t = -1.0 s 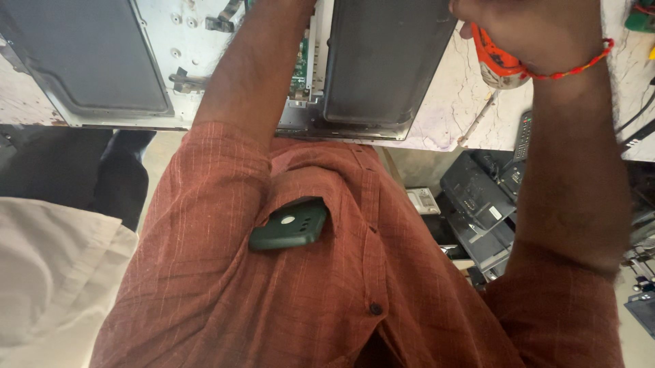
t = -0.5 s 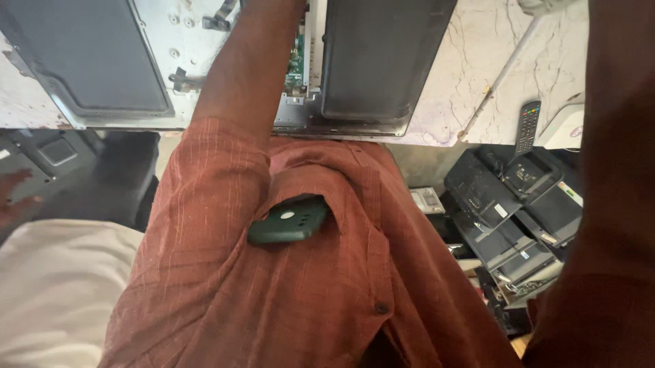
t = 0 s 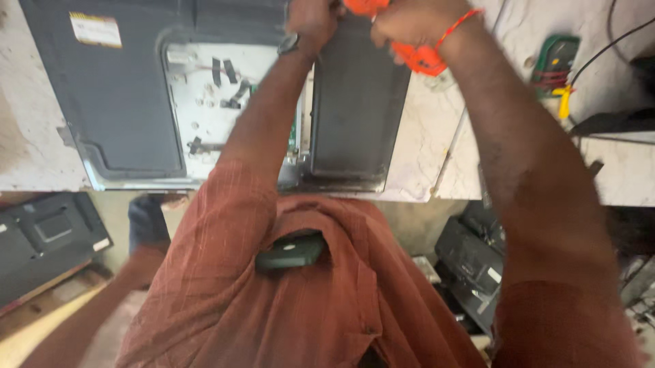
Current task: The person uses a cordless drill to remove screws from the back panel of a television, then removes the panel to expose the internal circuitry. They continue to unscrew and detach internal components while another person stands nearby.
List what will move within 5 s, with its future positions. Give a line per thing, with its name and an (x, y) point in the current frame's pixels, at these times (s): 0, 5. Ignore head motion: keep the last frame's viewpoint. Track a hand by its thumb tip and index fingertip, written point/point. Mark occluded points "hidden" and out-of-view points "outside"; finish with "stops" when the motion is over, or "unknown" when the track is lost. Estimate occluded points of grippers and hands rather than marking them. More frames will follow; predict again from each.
orange and black cordless drill: (404, 36) (442, 159)
left hand: (340, 7)/(337, 3) (397, 101)/(386, 82)
right hand: (380, 40)/(387, 41) (429, 178)/(439, 169)

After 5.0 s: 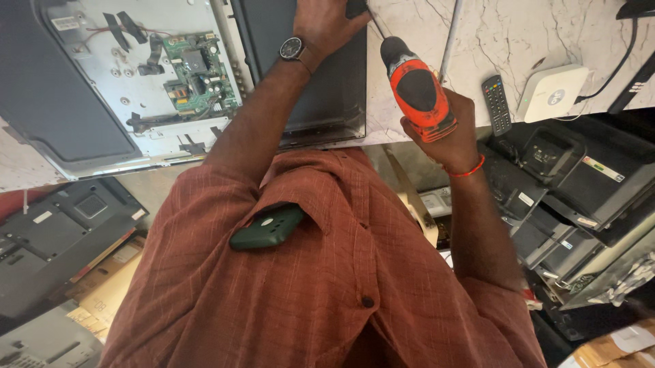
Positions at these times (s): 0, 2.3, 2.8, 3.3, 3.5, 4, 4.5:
orange and black cordless drill: (418, 92) (480, 93) (423, 169) (404, 153) (403, 152) (405, 150) (401, 140)
right hand: (404, 119)/(416, 105) (446, 120)/(455, 101) (410, 188)/(419, 174) (394, 174)/(405, 165) (394, 172)/(404, 164) (395, 169)/(405, 162) (392, 163)/(406, 156)

